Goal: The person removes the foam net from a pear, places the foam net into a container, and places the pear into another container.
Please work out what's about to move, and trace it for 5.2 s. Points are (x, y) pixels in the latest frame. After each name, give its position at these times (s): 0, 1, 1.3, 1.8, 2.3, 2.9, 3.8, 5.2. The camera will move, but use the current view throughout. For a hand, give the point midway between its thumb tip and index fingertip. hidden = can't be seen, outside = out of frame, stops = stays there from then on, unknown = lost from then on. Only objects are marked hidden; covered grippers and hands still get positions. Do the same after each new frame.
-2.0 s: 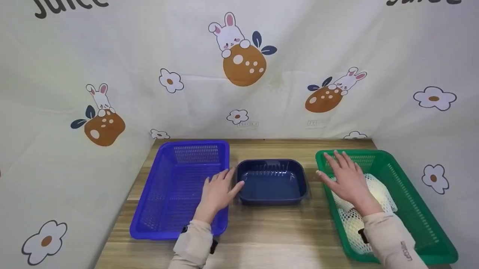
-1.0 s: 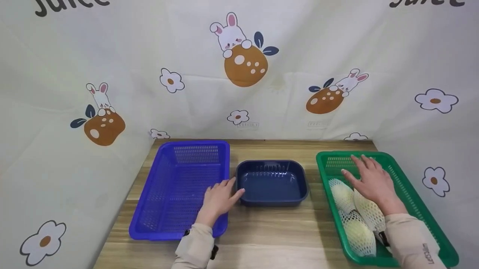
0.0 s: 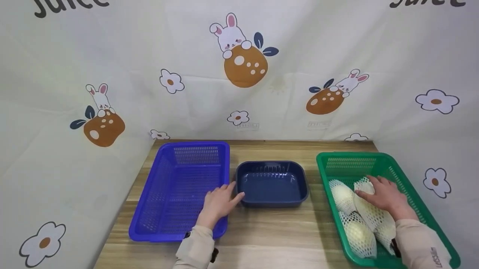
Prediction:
yellow pear: (370, 206) (369, 203) (369, 202) (368, 197) (337, 180) (304, 191) (291, 205) (283, 222)
white foam net: (370, 207) (369, 205) (369, 204) (368, 198) (335, 180) (302, 190) (289, 205) (281, 221)
right hand: (359, 187) (358, 199) (358, 201) (360, 194) (328, 178) (297, 191) (283, 207) (276, 224)

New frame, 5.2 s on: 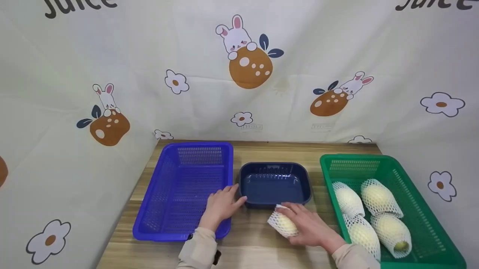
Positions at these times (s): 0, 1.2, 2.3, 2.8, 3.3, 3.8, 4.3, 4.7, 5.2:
left hand: (239, 193) (238, 193) (240, 194) (255, 200) (262, 211) (266, 219) (271, 225) (274, 226) (277, 227)

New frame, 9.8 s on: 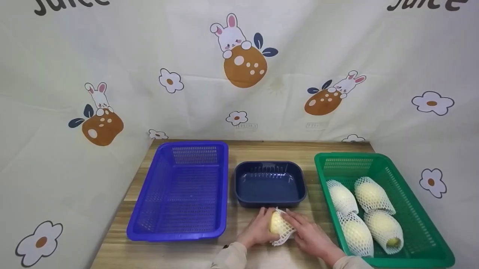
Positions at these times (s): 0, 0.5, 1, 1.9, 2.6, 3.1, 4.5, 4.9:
yellow pear: (278, 223) (276, 225) (274, 226) (267, 225) (264, 225) (266, 224) (226, 181) (215, 173)
white foam net: (284, 226) (284, 228) (284, 228) (285, 228) (289, 223) (292, 217) (287, 172) (287, 160)
left hand: (275, 226) (276, 226) (274, 227) (267, 228) (262, 229) (264, 226) (225, 183) (214, 174)
right hand: (285, 226) (284, 227) (285, 227) (288, 227) (292, 221) (297, 212) (294, 171) (293, 160)

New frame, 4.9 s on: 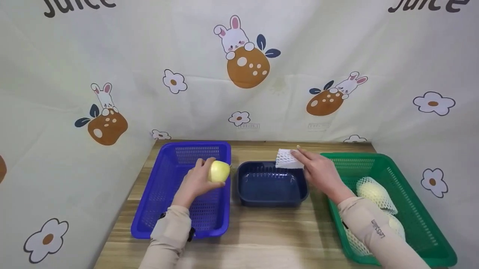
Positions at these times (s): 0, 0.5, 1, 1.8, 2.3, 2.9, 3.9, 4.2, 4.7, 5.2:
yellow pear: (218, 172) (213, 168) (209, 172) (209, 179) (209, 183) (208, 189) (211, 192) (212, 193) (208, 198) (202, 199)
white foam net: (290, 159) (285, 155) (280, 157) (277, 167) (277, 175) (275, 192) (277, 190) (280, 185) (284, 185) (284, 185)
left hand: (217, 174) (211, 170) (208, 174) (206, 180) (207, 185) (204, 191) unknown
right hand: (295, 159) (291, 156) (284, 157) (280, 167) (280, 175) (277, 188) (275, 185) (276, 183) (282, 175) (304, 163)

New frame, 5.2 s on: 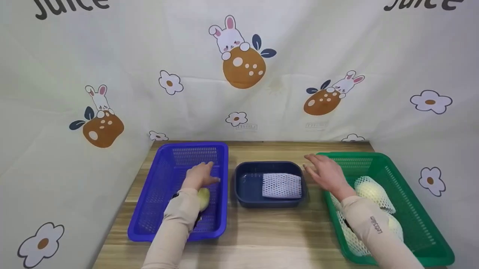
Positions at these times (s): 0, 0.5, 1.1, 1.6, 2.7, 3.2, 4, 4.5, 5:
pear in white foam net: (352, 238) (352, 238) (352, 238) (352, 238) (357, 234) (359, 233) (363, 229) (341, 208) (291, 214)
left hand: (213, 174) (224, 171) (229, 182) (231, 191) unknown
right hand: (301, 163) (326, 164) (335, 175) (340, 196) (342, 228) unknown

